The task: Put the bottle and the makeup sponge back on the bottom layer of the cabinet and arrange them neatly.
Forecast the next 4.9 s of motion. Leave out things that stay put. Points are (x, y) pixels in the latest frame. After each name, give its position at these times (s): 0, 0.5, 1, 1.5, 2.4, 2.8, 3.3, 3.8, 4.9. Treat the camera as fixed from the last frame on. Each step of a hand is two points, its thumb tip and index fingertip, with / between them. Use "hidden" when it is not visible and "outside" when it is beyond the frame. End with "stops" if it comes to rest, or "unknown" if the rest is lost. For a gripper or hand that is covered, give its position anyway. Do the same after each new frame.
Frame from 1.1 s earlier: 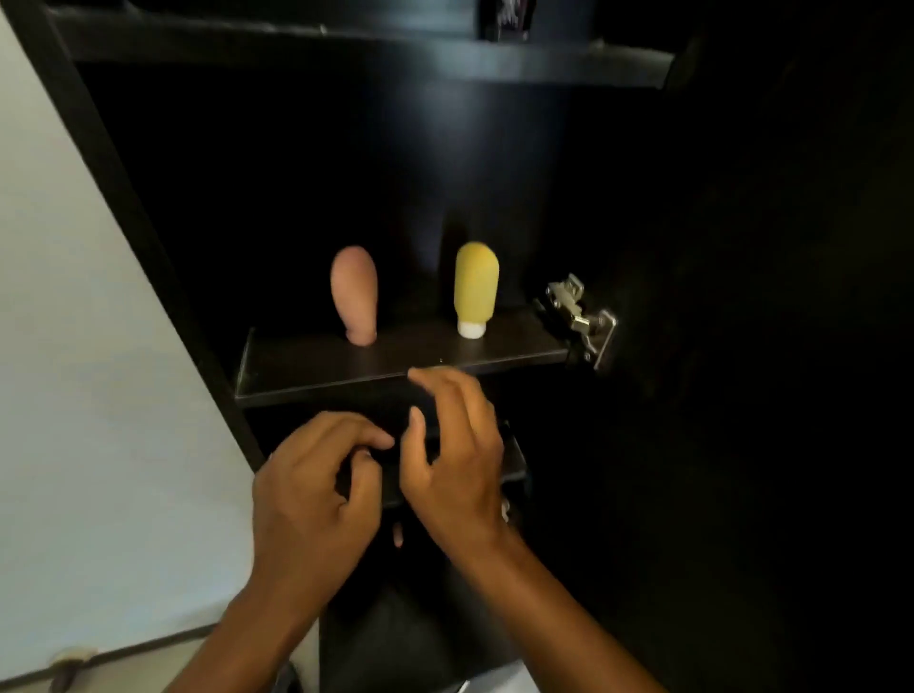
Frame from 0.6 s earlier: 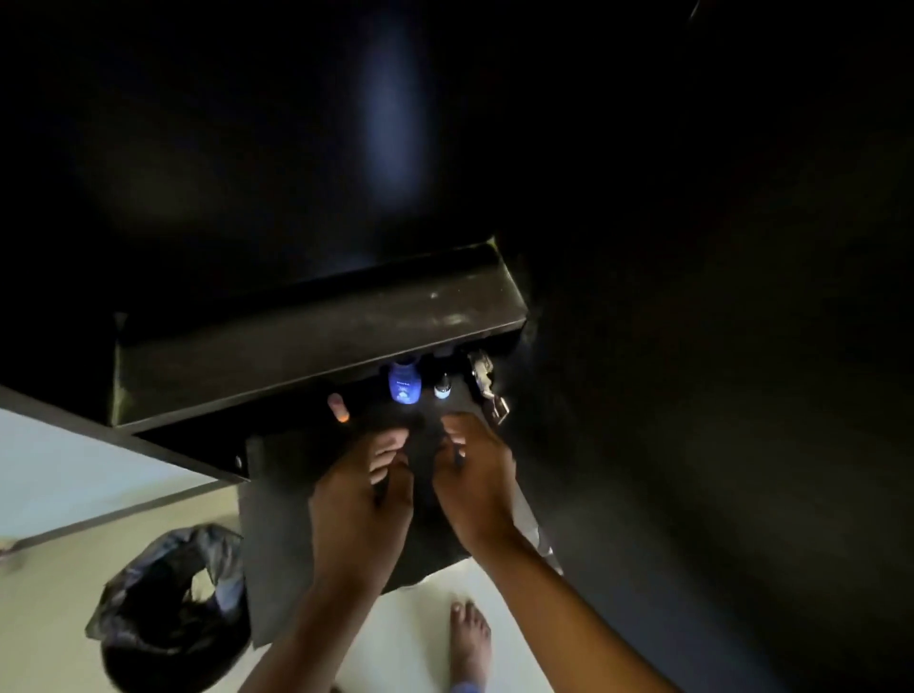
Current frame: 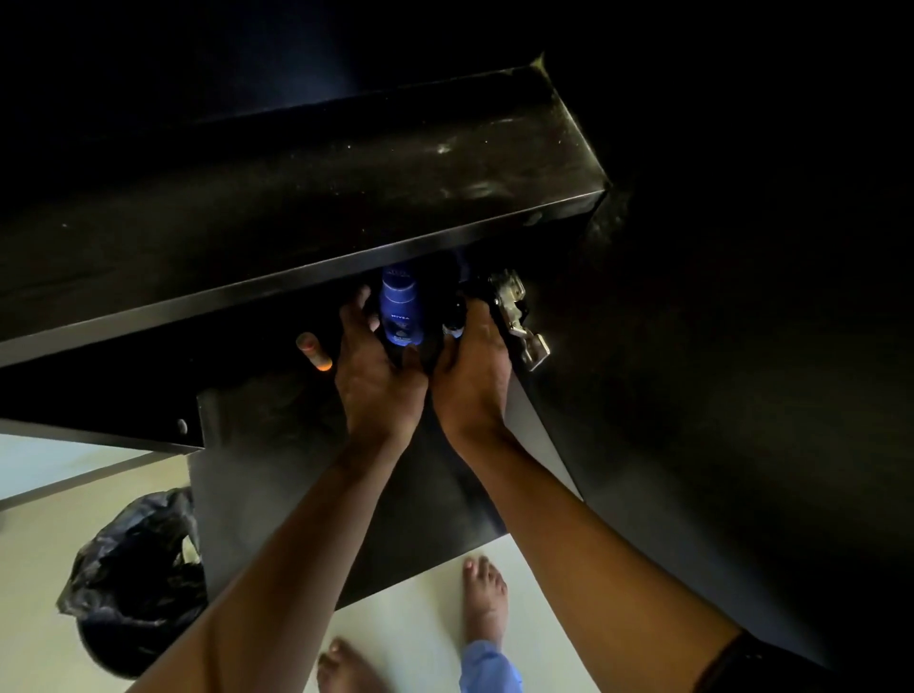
blue lotion bottle: (400, 309) (407, 316) (390, 378) hidden (178, 92) (97, 57) stops
nail polish bottle with black cap: (454, 317) (454, 319) (459, 355) (419, 260) (366, 195) outside hidden hidden hidden
left hand: (418, 342)/(367, 289) (424, 341)/(403, 315) (424, 414)/(395, 377) (306, 417)/(207, 290) (272, 213)/(163, 84) (90, 291)/outside unknown
right hand: (452, 340)/(461, 297) (455, 332)/(458, 308) (453, 373)/(443, 354) (389, 328)/(418, 215) (344, 251)/(376, 193) (340, 106)/outside unknown

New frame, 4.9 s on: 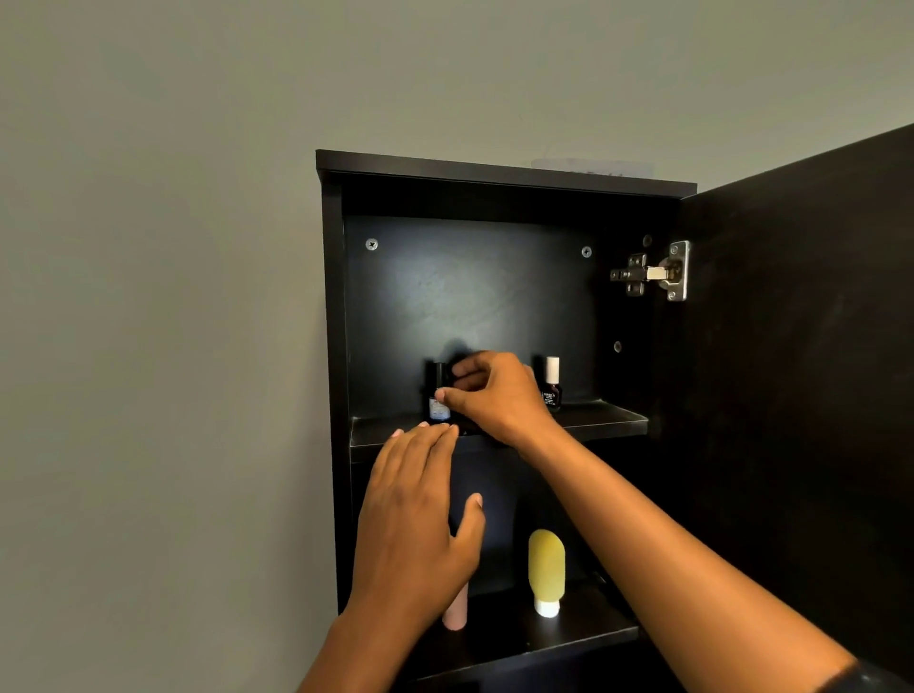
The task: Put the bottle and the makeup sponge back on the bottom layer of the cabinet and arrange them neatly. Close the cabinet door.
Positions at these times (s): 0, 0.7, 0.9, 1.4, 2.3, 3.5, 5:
nail polish bottle with black cap: (440, 394) (470, 420) hidden hidden hidden hidden hidden
black cabinet door with mirror front: (800, 414) (800, 414) (800, 414) outside outside (565, 592) (541, 538)
left hand: (475, 492)/(454, 424) outside outside outside outside outside outside
right hand: (436, 394)/(454, 376) outside outside outside outside outside outside

